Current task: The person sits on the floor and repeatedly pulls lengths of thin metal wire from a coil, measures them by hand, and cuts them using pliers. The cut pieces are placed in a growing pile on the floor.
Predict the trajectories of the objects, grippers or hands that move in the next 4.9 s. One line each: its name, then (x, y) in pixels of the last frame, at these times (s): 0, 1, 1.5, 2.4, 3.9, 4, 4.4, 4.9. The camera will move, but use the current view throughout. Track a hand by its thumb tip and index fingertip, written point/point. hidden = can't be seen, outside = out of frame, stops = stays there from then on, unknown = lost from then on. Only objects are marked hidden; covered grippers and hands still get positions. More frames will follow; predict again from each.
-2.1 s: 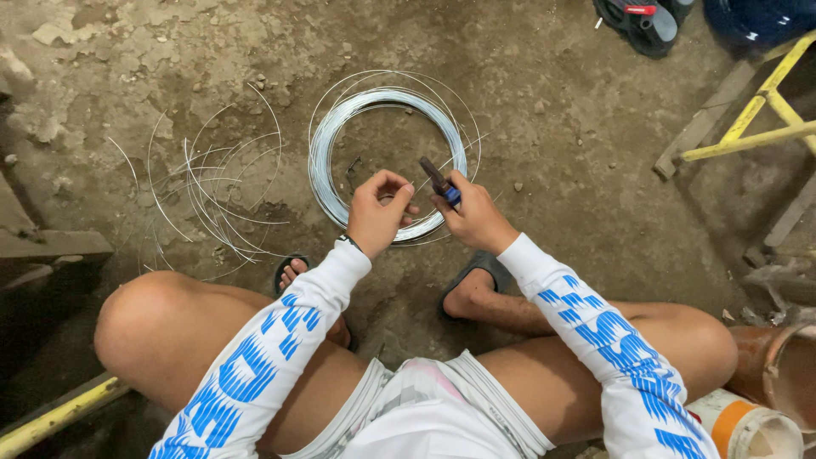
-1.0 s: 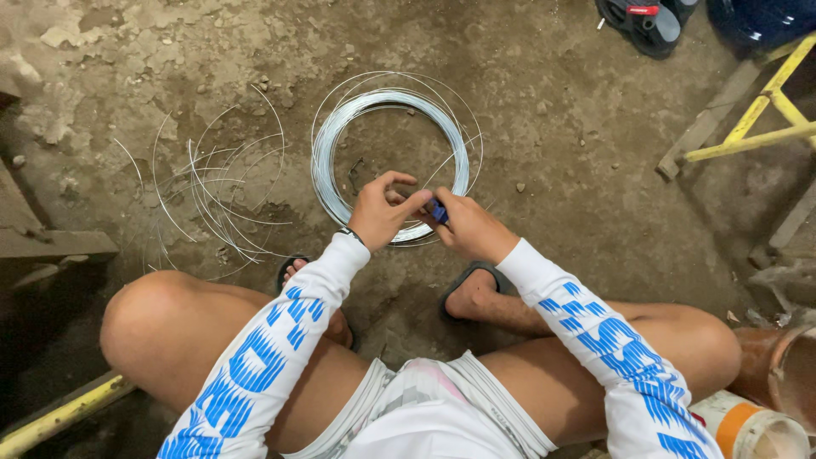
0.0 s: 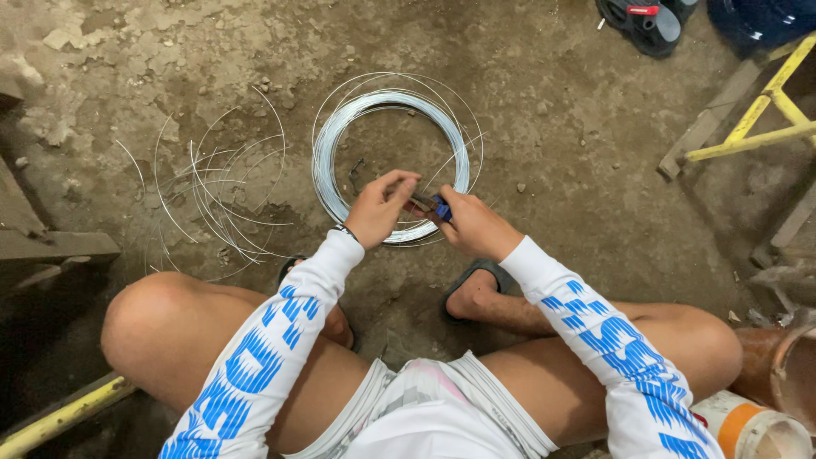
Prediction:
blue-handled pliers: (436, 207) (431, 216) (429, 218) (445, 207) (229, 33) (166, 69) (131, 145) (428, 271)
short piece of thin wire: hidden hidden hidden (413, 222) (213, 126) (202, 174) (183, 201) hidden
loose strand of coiled silver wire: (435, 175) (431, 178) (425, 175) (401, 156) (404, 148) (402, 157) (399, 148) (395, 136)
left hand: (414, 187)/(420, 180) (418, 200)/(417, 205) (414, 200)/(413, 204) (391, 175)/(391, 186) (397, 171)/(398, 175) (398, 165)/(400, 169) (415, 172)/(412, 164) (391, 158)/(391, 161)
right hand: (435, 221)/(442, 206) (439, 225)/(442, 210) (437, 225)/(441, 211) (428, 221)/(435, 208) (236, 87)/(231, 74) (160, 105)/(148, 87) (142, 166)/(132, 151) (444, 284)/(441, 269)

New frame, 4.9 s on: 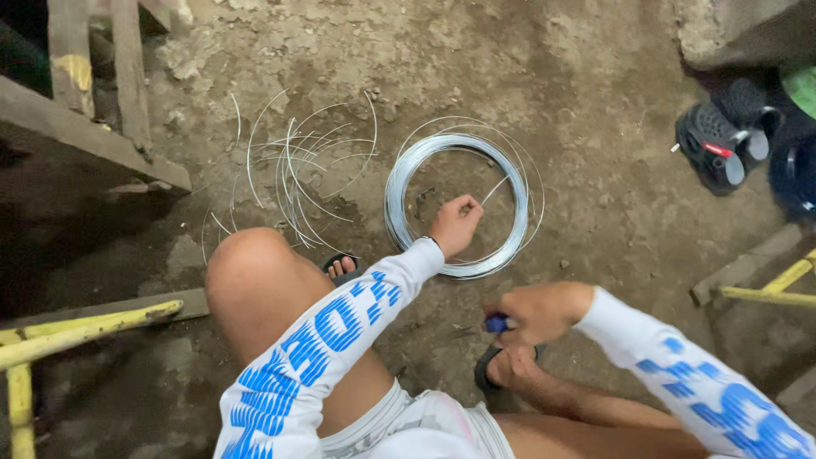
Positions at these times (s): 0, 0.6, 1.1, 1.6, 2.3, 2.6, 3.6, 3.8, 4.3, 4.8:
blue-handled pliers: (490, 325) (455, 345) stops
loose strand of coiled silver wire: (491, 193) (504, 204) (516, 154) (523, 175) (485, 177) (501, 159) (498, 164) (496, 164) (500, 164) (510, 167)
left hand: (480, 210)/(477, 212) (484, 222)/(481, 226) (448, 166)/(448, 177) (440, 170)/(467, 178) (430, 140)/(460, 139) (479, 151)/(492, 157) (474, 153)/(472, 150) (469, 150)/(469, 146) (466, 145)/(465, 144) (474, 143)/(474, 142)
right hand: (502, 343)/(500, 327) (532, 236)/(544, 227) (565, 206)/(557, 205) (554, 197)/(541, 203) (515, 209)/(503, 209) (526, 195)/(513, 196) (523, 199)/(511, 192) (522, 201)/(510, 192) (534, 201)/(523, 187) (536, 210)/(527, 201)

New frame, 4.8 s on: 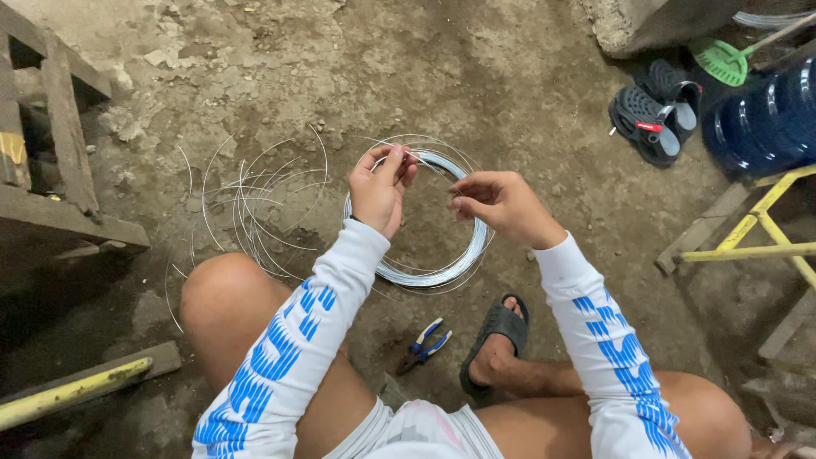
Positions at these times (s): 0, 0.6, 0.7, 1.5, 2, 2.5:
loose strand of coiled silver wire: (431, 166) (419, 165) (419, 164) (426, 142) (444, 156) (453, 231)
left hand: (395, 150)/(396, 150) (360, 136)/(362, 137) (354, 135)/(357, 135) (384, 138)/(386, 139) (423, 164)/(422, 156) (424, 232)/(432, 238)
right hand: (460, 200)/(453, 194) (472, 217)/(462, 213) (478, 217)/(468, 213) (456, 168)/(452, 152) (465, 165)/(465, 164) (497, 212)/(496, 206)

